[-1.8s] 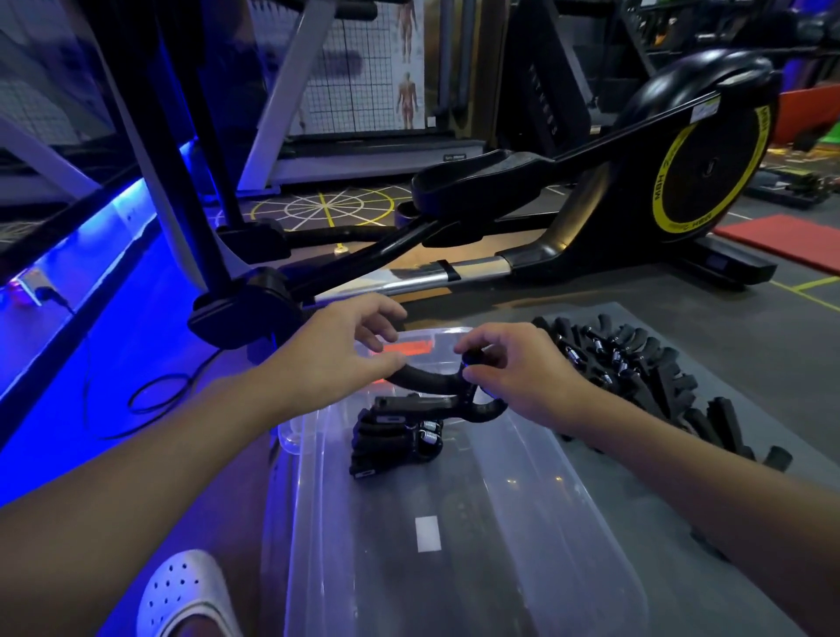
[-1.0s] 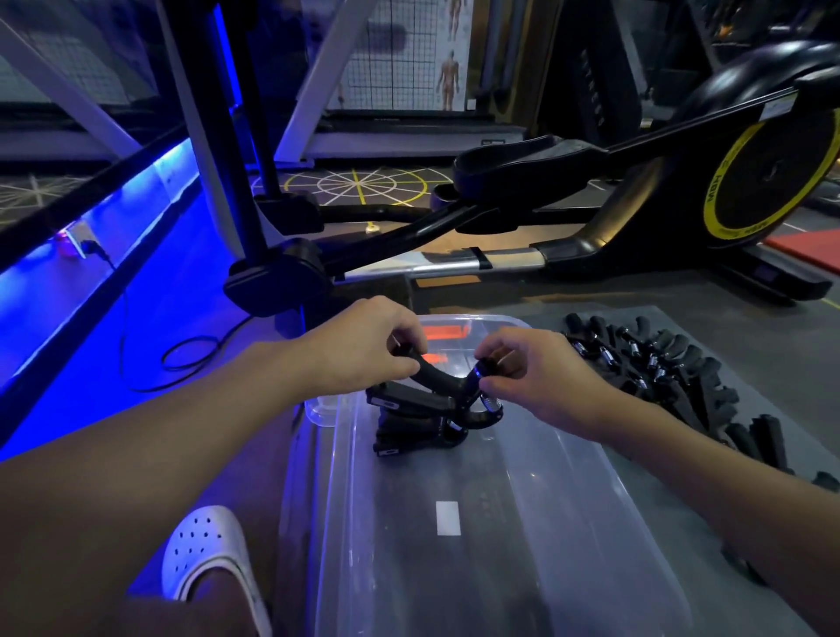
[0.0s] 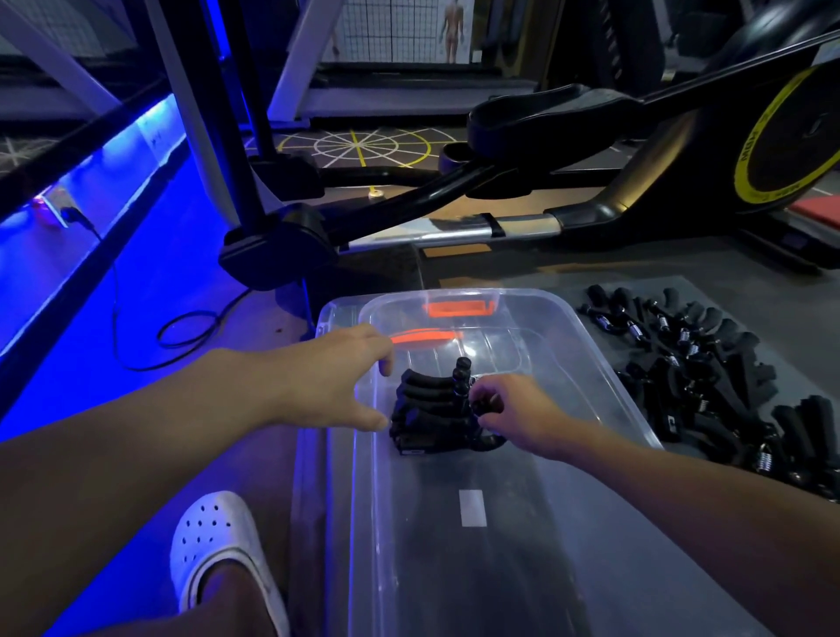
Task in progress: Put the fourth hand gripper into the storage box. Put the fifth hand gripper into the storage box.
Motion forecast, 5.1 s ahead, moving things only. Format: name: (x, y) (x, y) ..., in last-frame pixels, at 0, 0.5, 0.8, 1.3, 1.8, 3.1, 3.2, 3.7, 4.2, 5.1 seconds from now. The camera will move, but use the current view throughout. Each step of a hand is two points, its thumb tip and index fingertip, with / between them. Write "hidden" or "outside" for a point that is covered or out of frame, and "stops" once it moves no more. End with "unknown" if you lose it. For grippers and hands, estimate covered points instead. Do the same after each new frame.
left hand: (389, 424)/(390, 376) (377, 445)/(389, 379) (379, 447)/(391, 377) (380, 448)/(393, 377) (379, 448)/(394, 376) (514, 350)/(509, 353) (553, 359)/(550, 363) (687, 458)/(651, 426) (697, 464)/(659, 428) (701, 453)/(668, 419)
right hand: (485, 419)/(470, 410) (466, 425)/(460, 402) (467, 443)/(472, 397) (465, 438)/(475, 397) (463, 438)/(466, 395) (593, 317)/(590, 302) (640, 343)/(633, 332) (742, 512)/(743, 489) (785, 507)/(829, 488) (794, 470)/(820, 449)

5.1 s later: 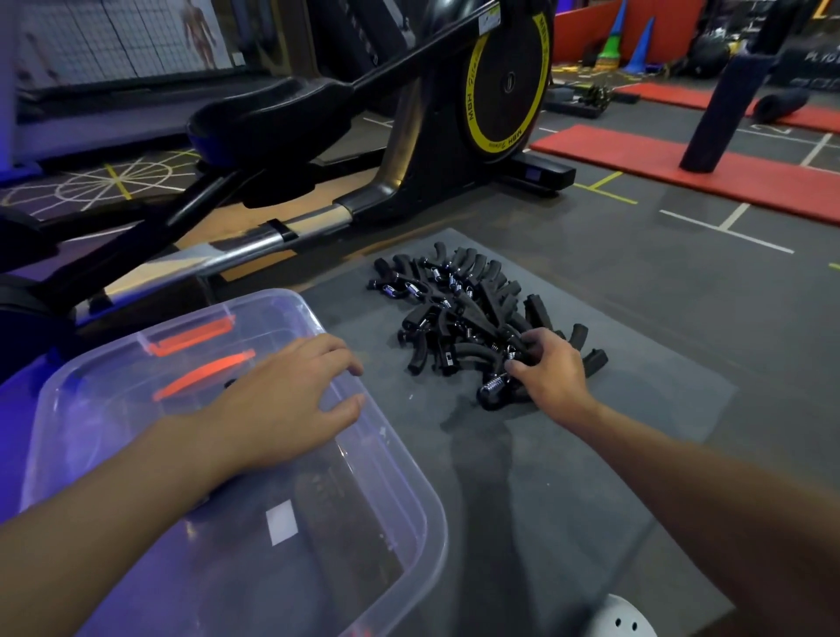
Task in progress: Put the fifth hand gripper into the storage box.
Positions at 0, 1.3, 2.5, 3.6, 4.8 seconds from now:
black hand gripper: (517, 372) (52, 334) (62, 404) (168, 489) (195, 491)
left hand: (363, 394)/(368, 371) (164, 352)/(145, 346) (127, 364)/(113, 338) (77, 491)/(94, 432) (68, 510)/(84, 449)
right hand: (507, 362)/(520, 338) (196, 273)/(207, 245) (218, 360)/(187, 332) (247, 444)/(232, 437) (261, 462)/(246, 432)

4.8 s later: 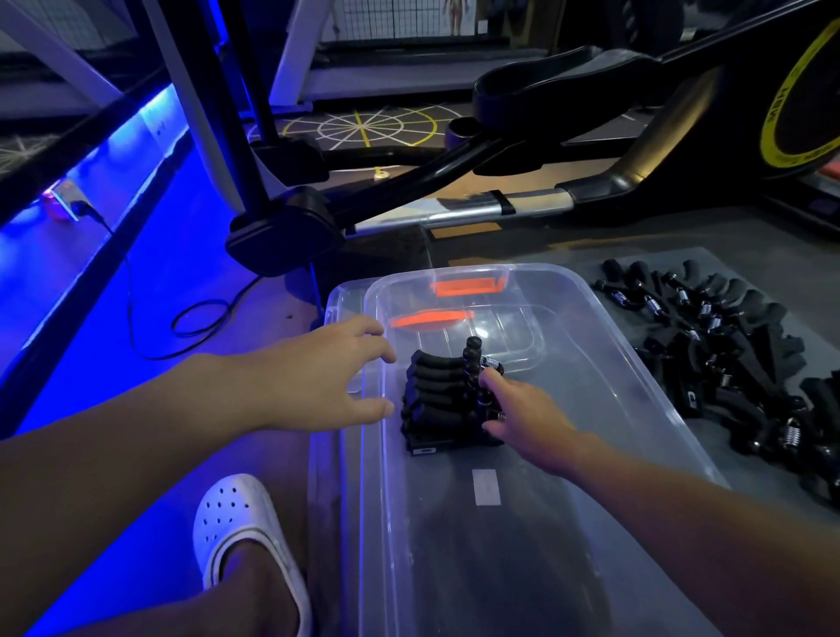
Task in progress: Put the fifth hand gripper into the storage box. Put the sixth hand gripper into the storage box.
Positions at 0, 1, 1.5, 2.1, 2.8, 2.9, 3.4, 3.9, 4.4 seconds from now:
black hand gripper: hidden hidden hidden hidden hidden (788, 366) (779, 359) (740, 350) (756, 354)
left hand: (397, 407)/(401, 358) (394, 408)/(402, 363) (395, 413)/(403, 363) (426, 384)/(420, 341) (642, 404)/(602, 360) (675, 418)/(626, 367) (703, 424)/(654, 356) (699, 420)/(666, 351) (673, 420)/(660, 354)
right hand: (489, 424)/(484, 391) (478, 419)/(485, 388) (478, 420)/(496, 382) (501, 394)/(499, 358) (739, 402)/(738, 397) (764, 419)/(757, 411) (757, 374)/(785, 368) (727, 362)/(750, 339) (740, 361)/(763, 343)

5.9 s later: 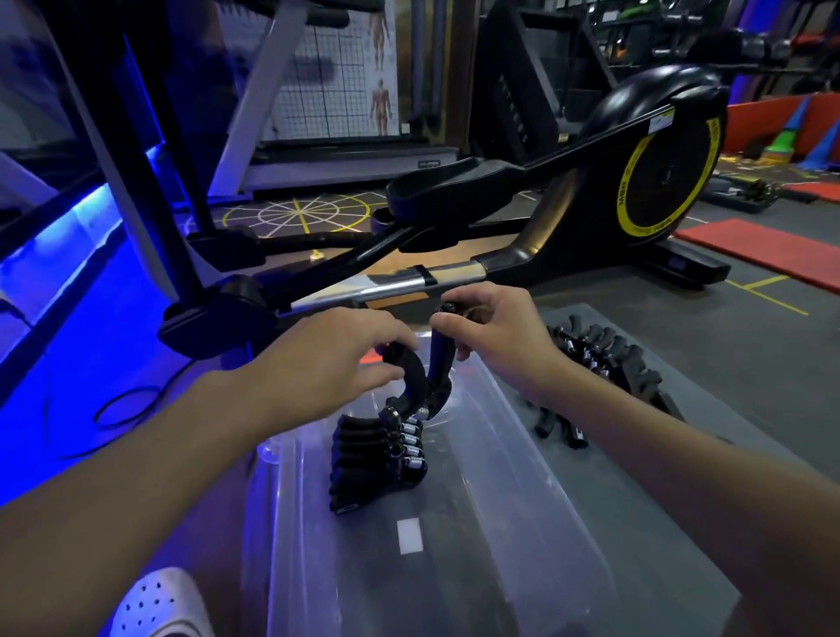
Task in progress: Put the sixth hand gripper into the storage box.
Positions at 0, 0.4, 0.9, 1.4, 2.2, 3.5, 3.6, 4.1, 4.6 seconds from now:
black hand gripper: (423, 373) (400, 395) (380, 387) (384, 408) (383, 480) (367, 499) stops
left hand: (406, 372)/(422, 345) (403, 354)/(394, 350) (379, 320)/(350, 341) (374, 376)/(379, 367) (336, 435)/(347, 418) (311, 487)/(331, 418) stops
right hand: (434, 321)/(440, 302) (425, 345)/(429, 329) (421, 387)/(423, 367) (429, 386)/(426, 374) (428, 457)/(414, 448) (402, 481)/(401, 464) (401, 479)/(400, 462) (401, 477)/(399, 453) (399, 482)/(391, 442)

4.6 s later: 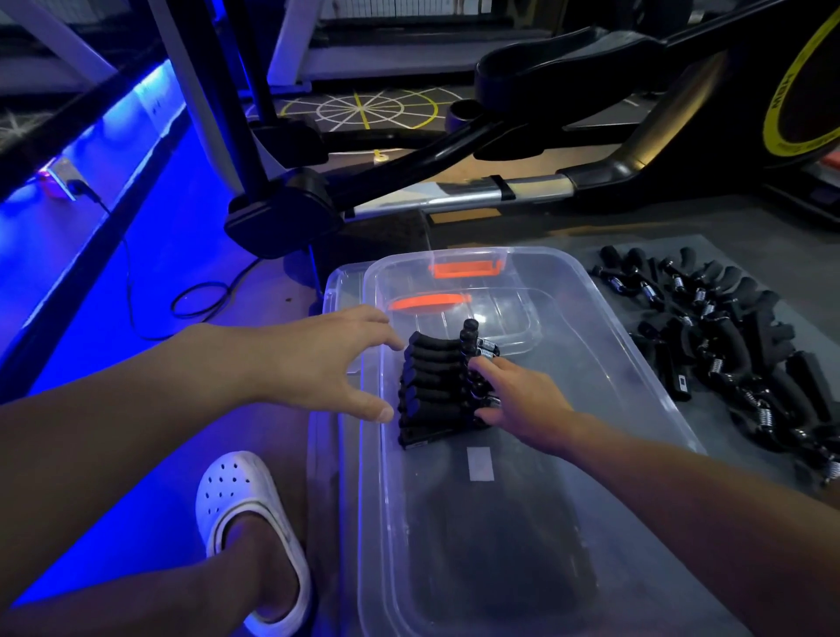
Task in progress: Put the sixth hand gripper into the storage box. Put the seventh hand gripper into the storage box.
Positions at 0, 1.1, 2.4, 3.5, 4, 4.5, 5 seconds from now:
black hand gripper: (661, 357) (661, 357) (665, 358) (648, 395) (658, 426) (700, 417) (730, 292)
left hand: (396, 410)/(414, 341) (387, 426)/(412, 338) (662, 384)/(631, 329) (659, 392)/(631, 333) (713, 423)/(671, 364) (715, 397)/(671, 354) (654, 329)/(667, 268)
right hand: (476, 410)/(470, 367) (484, 412)/(477, 372) (651, 380)/(679, 380) (631, 409)/(687, 410) (635, 458)/(699, 444) (690, 435)/(714, 441) (739, 323)/(801, 270)

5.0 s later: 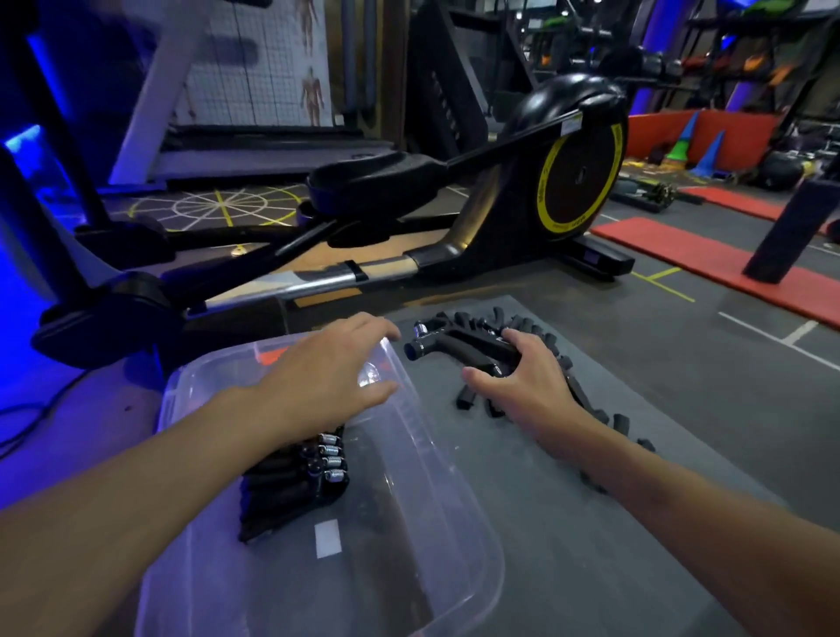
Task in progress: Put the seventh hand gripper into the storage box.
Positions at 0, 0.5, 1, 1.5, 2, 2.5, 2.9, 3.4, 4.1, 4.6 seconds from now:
black hand gripper: (462, 347) (353, 352) (327, 357) (292, 387) (300, 375) (299, 378) (298, 383) (298, 400) (304, 491) (298, 516)
left hand: (398, 385)/(403, 338) (313, 373)/(318, 344) (285, 373)/(294, 354) (298, 345)/(273, 364) (298, 350)/(282, 344) (242, 374)/(254, 356) (250, 374)/(256, 358) (253, 385)/(260, 371) (224, 448)/(227, 437) (187, 533)/(218, 449)
right hand: (465, 369)/(504, 325) (366, 373)/(381, 363) (349, 348)/(371, 324) (312, 393)/(328, 369) (331, 389)/(321, 379) (353, 383)/(337, 377) (347, 382)/(343, 365) (329, 392)/(319, 366) (337, 466)/(325, 457) (324, 493)/(311, 484)

